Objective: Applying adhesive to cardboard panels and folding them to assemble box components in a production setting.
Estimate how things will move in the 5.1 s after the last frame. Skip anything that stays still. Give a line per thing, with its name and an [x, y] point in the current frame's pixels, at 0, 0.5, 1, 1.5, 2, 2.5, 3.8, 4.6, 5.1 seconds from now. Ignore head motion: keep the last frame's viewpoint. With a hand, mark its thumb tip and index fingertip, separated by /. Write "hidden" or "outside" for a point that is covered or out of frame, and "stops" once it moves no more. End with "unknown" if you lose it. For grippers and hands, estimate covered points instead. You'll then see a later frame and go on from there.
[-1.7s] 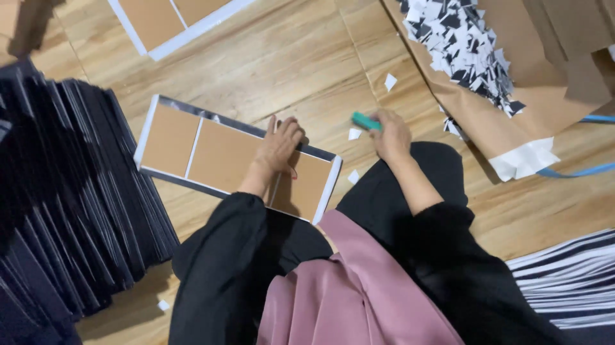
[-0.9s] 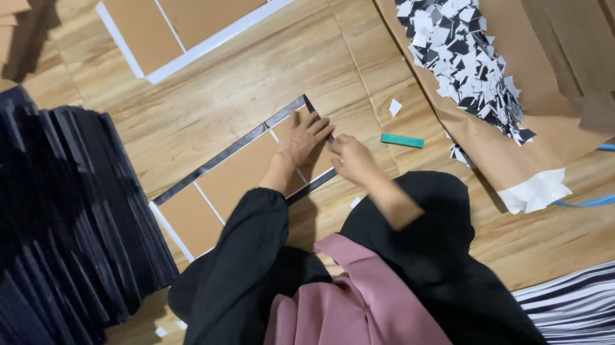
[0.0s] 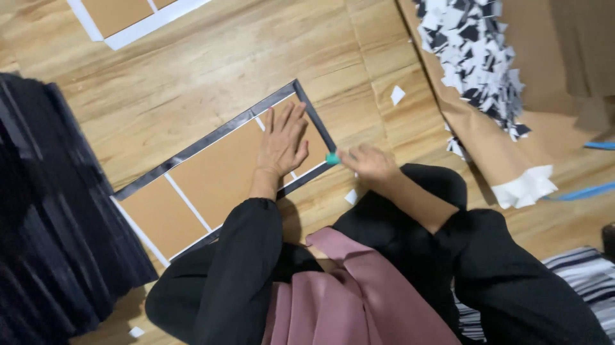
three-section cardboard cover with black wrap: [224, 175] [229, 175] [228, 174] [229, 175] [228, 171] [203, 158] [226, 162] [228, 164] [225, 158]
green plastic creasing tool: [337, 159] [296, 84] [333, 185] [296, 95] [333, 166] [372, 134] [371, 132] [312, 90] [333, 168]
left hand: [308, 142]/[308, 120] [300, 137]/[302, 113] [283, 129]/[283, 100] [283, 127]/[274, 95] [299, 127]/[294, 95] [293, 116]/[296, 119] [325, 168]/[309, 112] [324, 161]/[317, 112] [328, 167]/[315, 114]
right hand: [357, 165]/[340, 154] [307, 100]/[297, 83] [345, 189]/[331, 180] [310, 107]/[297, 94] [348, 173]/[337, 165] [382, 138]/[395, 125] [323, 150]/[320, 120] [315, 101]/[312, 85] [336, 177]/[333, 161]

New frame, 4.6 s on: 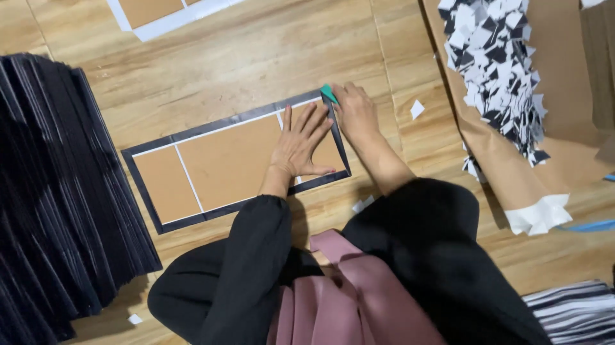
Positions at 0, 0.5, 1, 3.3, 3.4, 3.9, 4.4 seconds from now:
three-section cardboard cover with black wrap: [238, 161] [236, 155] [238, 159] outside stops
green plastic creasing tool: [331, 96] [344, 175] [326, 121] [404, 172] stops
left hand: [336, 168]/[334, 119] [339, 174]/[331, 120] [339, 171]/[317, 102] outside outside [43, 102]/outside outside
right hand: [333, 107]/[332, 91] [346, 184]/[344, 168] [329, 130]/[324, 114] [166, 157]/[136, 122] [239, 160]/[228, 133] [328, 150]/[327, 125] [331, 147]/[341, 116]

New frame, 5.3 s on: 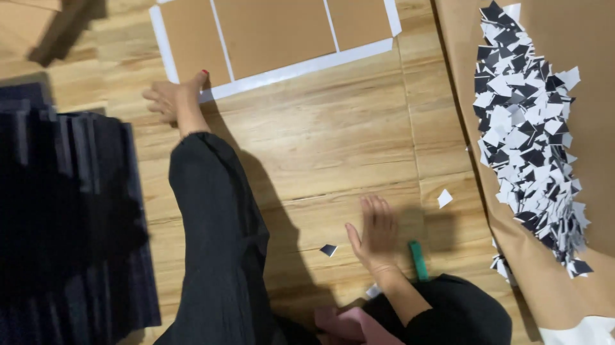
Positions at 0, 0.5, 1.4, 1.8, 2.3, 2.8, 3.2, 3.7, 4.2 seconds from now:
three-section cardboard cover with white flaps: [276, 29] [272, 27] [303, 212] [310, 199] [303, 199] [284, 190] [280, 199] [280, 183] [280, 180]
left hand: [207, 78]/[162, 90] [197, 72]/[170, 75] [331, 285]/[321, 276] [277, 263]/[266, 261] [277, 271]/[261, 264] [285, 273]/[253, 267] [311, 235]/[332, 211] [310, 227]/[346, 198] [296, 160]/[326, 117]
right hand: [347, 225]/[363, 200] [347, 227]/[363, 202] [336, 306]/[353, 283] [358, 271]/[376, 256] [356, 274]/[374, 254] [351, 259]/[365, 233] [344, 271]/[366, 244] [343, 259]/[346, 218] [344, 256]/[350, 211]

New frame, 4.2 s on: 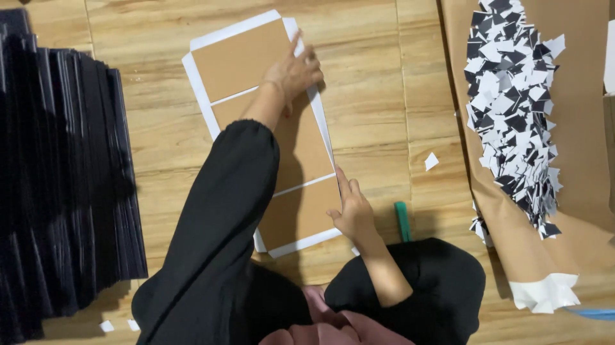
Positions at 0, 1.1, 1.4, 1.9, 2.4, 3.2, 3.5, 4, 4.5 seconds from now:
three-section cardboard cover with white flaps: [271, 136] [256, 149] [251, 147] [245, 145] [250, 145] [246, 153] [246, 145] [249, 154] [247, 153]
green plastic creasing tool: [403, 221] [403, 221] [401, 214] [324, 209] [320, 176] [298, 145] [292, 160] [276, 120] [277, 66]
left hand: [287, 119]/[319, 75] [308, 204]/[319, 166] [309, 200]/[316, 166] [297, 187]/[310, 165] [297, 183]/[309, 160] [273, 141]/[281, 113] [276, 120]/[281, 94] [258, 113]/[265, 84] [256, 109]/[264, 85]
right hand: [331, 214]/[339, 168] [326, 219]/[323, 183] [390, 219]/[407, 205] [328, 207]/[327, 201] [328, 193]/[324, 180] [297, 150]/[297, 138] [297, 169]/[291, 157] [283, 123]/[277, 109] [275, 80]/[278, 71]

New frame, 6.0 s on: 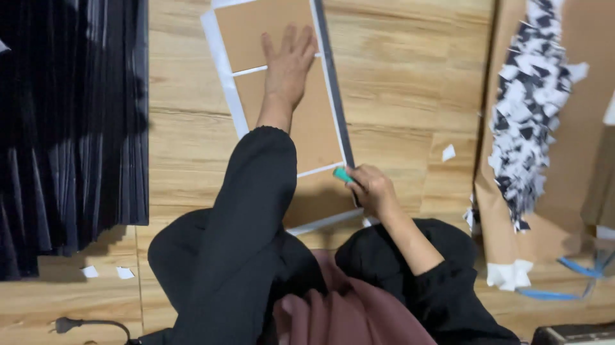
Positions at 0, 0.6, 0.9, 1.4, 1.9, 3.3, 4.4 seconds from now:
three-section cardboard cover with white flaps: [288, 113] [294, 126] [292, 131] [318, 152] [440, 161] [290, 128] [288, 130]
green plastic creasing tool: [344, 175] [350, 228] [400, 190] [430, 205] hidden [411, 183] [349, 183]
left hand: [295, 75]/[315, 37] [331, 176]/[358, 159] [313, 217]/[357, 184] [358, 168]/[354, 178] outside/[310, 54] [333, 153]/[354, 134] [324, 152]/[340, 121]
right hand: [349, 178]/[348, 166] [354, 228]/[352, 218] [403, 187]/[422, 187] [420, 197]/[449, 196] [468, 234]/[440, 202] [399, 187]/[426, 171] [351, 189]/[341, 173]

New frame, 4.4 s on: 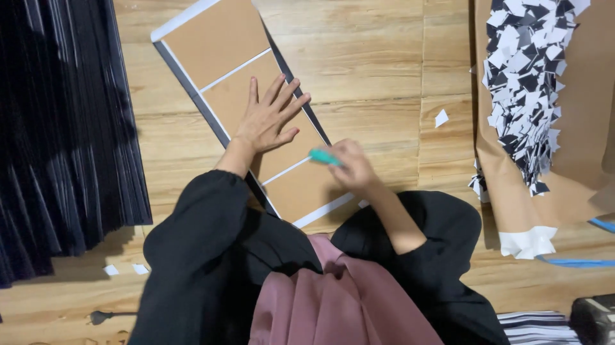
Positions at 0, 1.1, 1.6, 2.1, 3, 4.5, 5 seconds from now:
green plastic creasing tool: [327, 158] [331, 162] [311, 108] [330, 192] [299, 81] [247, 12] [310, 97]
left hand: [300, 131]/[309, 95] [284, 114]/[297, 97] [287, 109]/[289, 102] [289, 107]/[290, 101] [257, 65]/[267, 45] [245, 56]/[258, 44] [262, 65]/[261, 56]
right hand: [330, 164]/[317, 148] [351, 164]/[352, 175] [316, 120]/[316, 111] [340, 193]/[338, 188] [303, 88]/[301, 82] [256, 20]/[252, 12] [315, 109]/[316, 98]

